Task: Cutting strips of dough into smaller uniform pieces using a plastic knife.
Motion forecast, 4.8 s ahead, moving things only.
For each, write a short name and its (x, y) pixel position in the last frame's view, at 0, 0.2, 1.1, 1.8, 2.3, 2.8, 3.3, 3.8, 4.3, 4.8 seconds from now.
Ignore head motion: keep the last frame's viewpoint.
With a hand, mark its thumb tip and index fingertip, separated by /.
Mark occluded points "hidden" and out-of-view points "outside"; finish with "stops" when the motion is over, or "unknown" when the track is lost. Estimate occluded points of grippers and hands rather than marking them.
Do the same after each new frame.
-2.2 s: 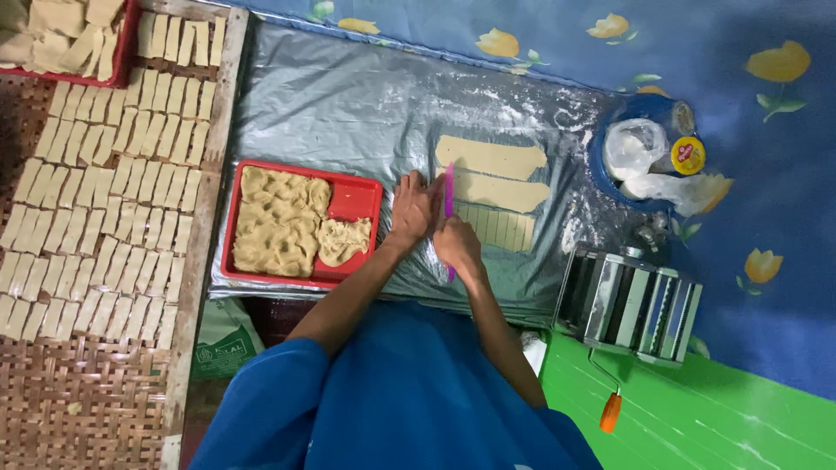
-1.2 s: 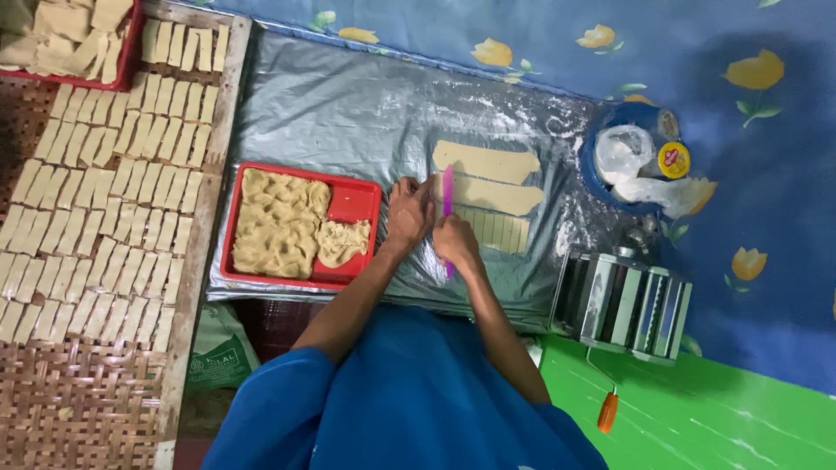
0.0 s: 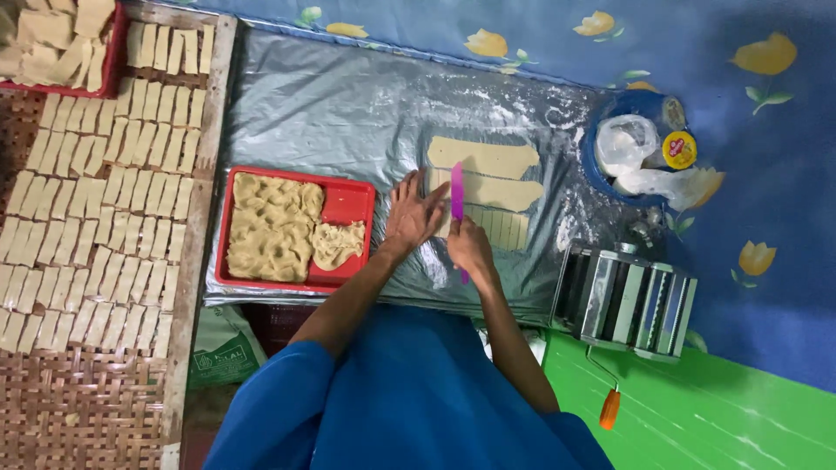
pink plastic knife: (458, 209) (458, 208) (454, 211) (455, 232) (453, 210) (469, 209) (466, 210) (465, 208) (461, 209) (460, 227)
right hand: (448, 223)/(448, 235) (451, 218)/(452, 233) (441, 229)/(442, 245) (443, 252)/(444, 269) (435, 228)/(437, 243) (462, 219)/(459, 234) (456, 220)/(455, 231) (458, 221)/(456, 233) (450, 226)/(452, 233) (452, 247)/(453, 254)

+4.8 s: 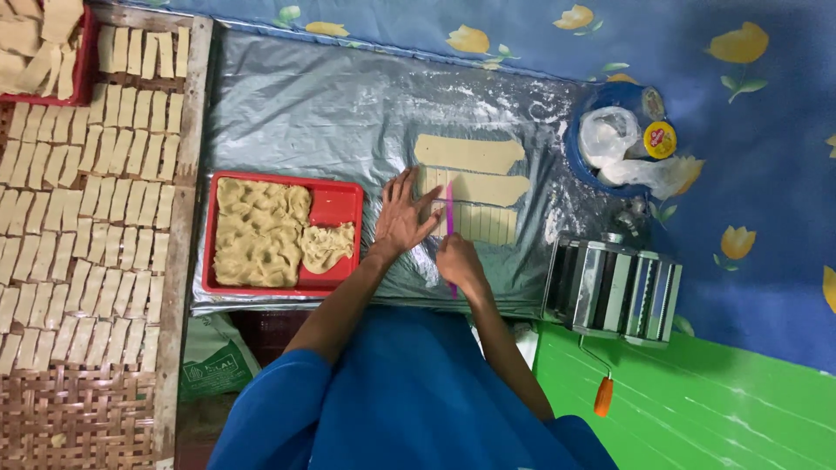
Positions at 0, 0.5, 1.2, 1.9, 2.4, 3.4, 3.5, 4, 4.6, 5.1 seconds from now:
pink plastic knife: (449, 225) (451, 210) (459, 219) (475, 222) (475, 225) (473, 225) (473, 227) (460, 232) (457, 231) (491, 238)
small dough scrap: (419, 178) (419, 178) (419, 178) (426, 174) (430, 172) (415, 196) (386, 210) hidden hidden hidden
left hand: (442, 213)/(439, 192) (441, 214)/(440, 192) (437, 212)/(442, 187) (449, 198)/(448, 194) (438, 191)/(439, 185) (422, 194)/(423, 192) (391, 209)/(390, 207) (336, 251)/(333, 242) (416, 222)/(417, 213) (450, 197)/(448, 196)
right hand: (443, 244)/(444, 252) (445, 222)/(446, 238) (457, 227)/(456, 237) (470, 238)/(466, 245) (470, 237)/(469, 249) (473, 242)/(466, 244) (472, 248)/(468, 236) (459, 244)/(453, 257) (452, 244)/(447, 260) (488, 252)/(477, 265)

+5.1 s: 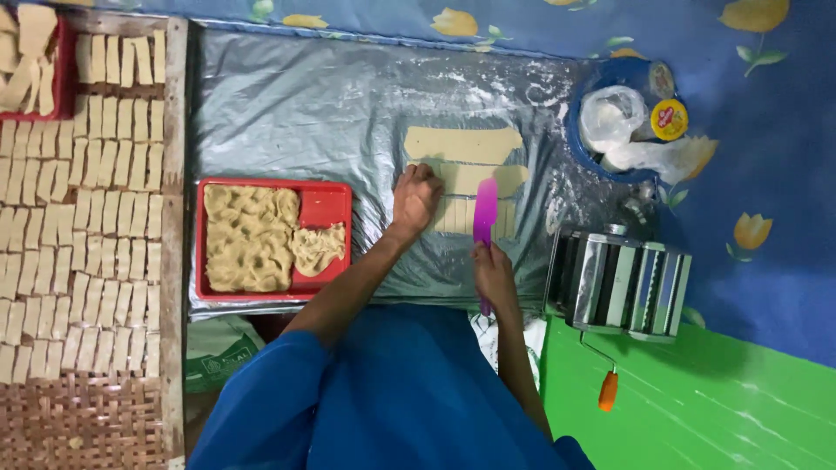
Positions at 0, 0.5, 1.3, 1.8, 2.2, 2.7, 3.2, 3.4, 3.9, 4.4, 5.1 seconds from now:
pink plastic knife: (483, 232) (476, 235) (462, 205) (459, 200) (458, 198) (457, 210) (462, 229) (460, 208) (472, 205) (470, 203) (468, 222)
left hand: (442, 190)/(440, 188) (420, 184)/(419, 180) (357, 247)/(361, 236) (440, 206)/(448, 185) (447, 199)/(449, 168) (444, 199)/(448, 173) (447, 195)/(451, 172) (442, 196)/(448, 174) (453, 201)/(459, 175) stops
right hand: (480, 247)/(470, 260) (475, 246)/(468, 260) (460, 217)/(459, 219) (457, 215)/(459, 217) (458, 211)/(458, 217) (451, 232)/(456, 233) (459, 244)/(462, 248) (454, 228)/(455, 236) (471, 216)/(470, 224) (468, 217)/(469, 224) (468, 236)/(469, 242)

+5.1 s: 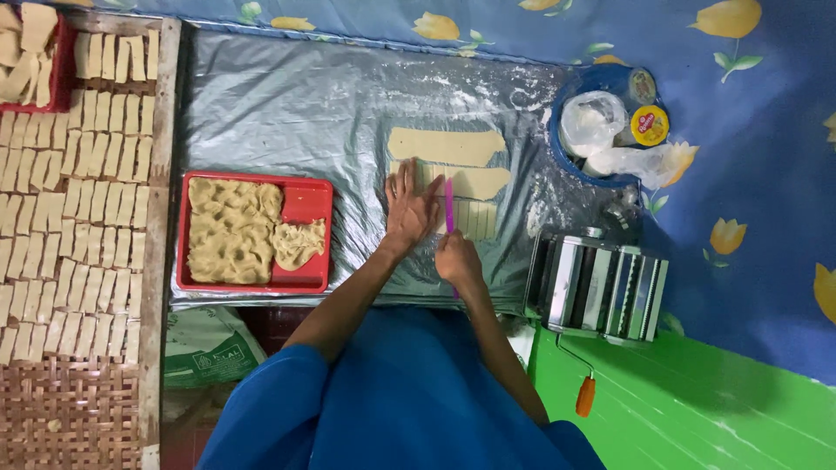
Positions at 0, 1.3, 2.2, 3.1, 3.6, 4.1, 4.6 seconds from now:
pink plastic knife: (449, 223) (462, 206) (461, 216) (462, 204) (474, 209) (469, 207) (473, 228)
left hand: (436, 205)/(442, 179) (444, 200)/(450, 171) (446, 201)/(450, 172) (447, 211)/(452, 181) (457, 217)/(463, 187) stops
right hand: (448, 237)/(450, 244) (459, 217)/(461, 223) (456, 227)/(457, 237) (450, 218)/(453, 228) (470, 217)/(473, 226) (461, 216)/(465, 222) (467, 242)/(468, 248)

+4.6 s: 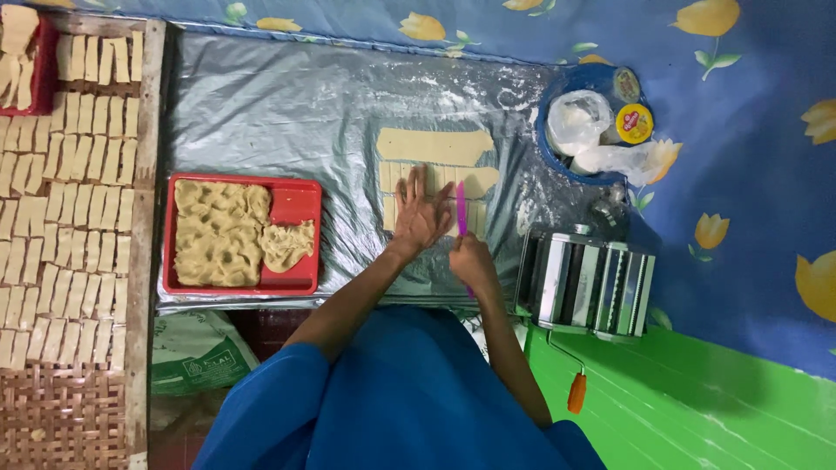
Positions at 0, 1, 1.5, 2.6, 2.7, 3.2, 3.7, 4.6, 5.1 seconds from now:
pink plastic knife: (462, 227) (471, 211) (471, 207) (471, 222) (470, 215) (480, 211) (479, 205) (487, 213) (491, 203)
left hand: (448, 213)/(452, 186) (455, 222)/(461, 191) (456, 221)/(459, 192) (455, 222)/(458, 192) (455, 221)/(459, 192) (463, 223)/(470, 193) (466, 221)/(473, 191) (459, 226)/(461, 199) (458, 235)/(460, 206)
right hand: (456, 241)/(458, 247) (469, 219)/(470, 227) (465, 216)/(467, 223) (466, 235)/(465, 236) (461, 225)/(460, 232) (477, 224)/(479, 229) (475, 216)/(477, 225) (483, 219)/(484, 231) (489, 212)/(487, 225)

